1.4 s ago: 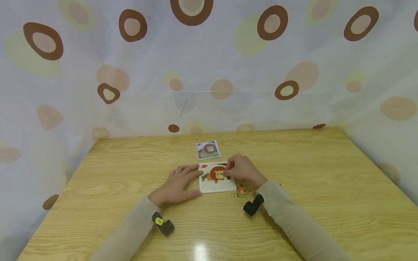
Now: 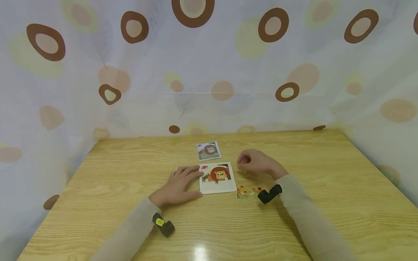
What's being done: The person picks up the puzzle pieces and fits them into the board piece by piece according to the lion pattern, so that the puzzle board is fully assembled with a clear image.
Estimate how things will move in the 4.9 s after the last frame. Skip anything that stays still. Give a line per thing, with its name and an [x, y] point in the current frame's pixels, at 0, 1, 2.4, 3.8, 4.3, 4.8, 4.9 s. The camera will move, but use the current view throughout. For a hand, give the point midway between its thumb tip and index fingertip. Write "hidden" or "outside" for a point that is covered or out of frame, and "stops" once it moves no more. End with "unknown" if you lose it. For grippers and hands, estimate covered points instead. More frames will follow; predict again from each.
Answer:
puzzle piece with orange lion cub face: [243, 192] [242, 192] [221, 175] [207, 183] stops
right hand: [242, 165] [246, 191] [226, 173] [210, 179] [211, 182] [214, 180] [216, 178]

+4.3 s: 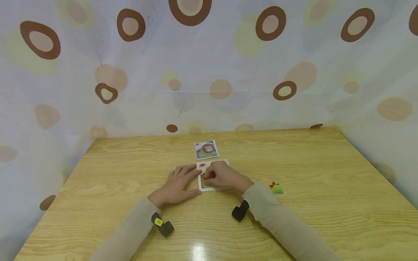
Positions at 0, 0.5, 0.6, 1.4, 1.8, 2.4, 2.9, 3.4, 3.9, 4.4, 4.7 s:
puzzle piece with orange lion body and grass: [256, 191] [256, 191] [256, 191] [256, 191] [256, 191] [253, 189] [251, 188] [230, 181] [219, 181] [215, 182] [215, 183]
right hand: [209, 180] [212, 179] [214, 177] [250, 178] [257, 183] [256, 187] [254, 188] [230, 175] [219, 177] [215, 179] [215, 180]

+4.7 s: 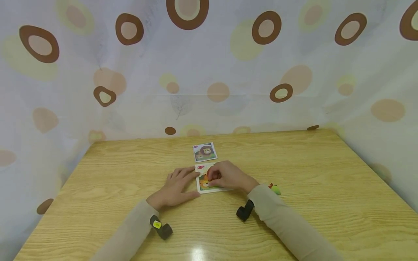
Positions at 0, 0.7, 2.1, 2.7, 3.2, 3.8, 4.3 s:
green puzzle piece with red-brown tail tip: [275, 189] [275, 189] [274, 189] [270, 184] [244, 177] [233, 179] [225, 181]
right hand: [214, 182] [215, 181] [274, 186] [270, 185] [245, 176] [234, 173] [226, 176]

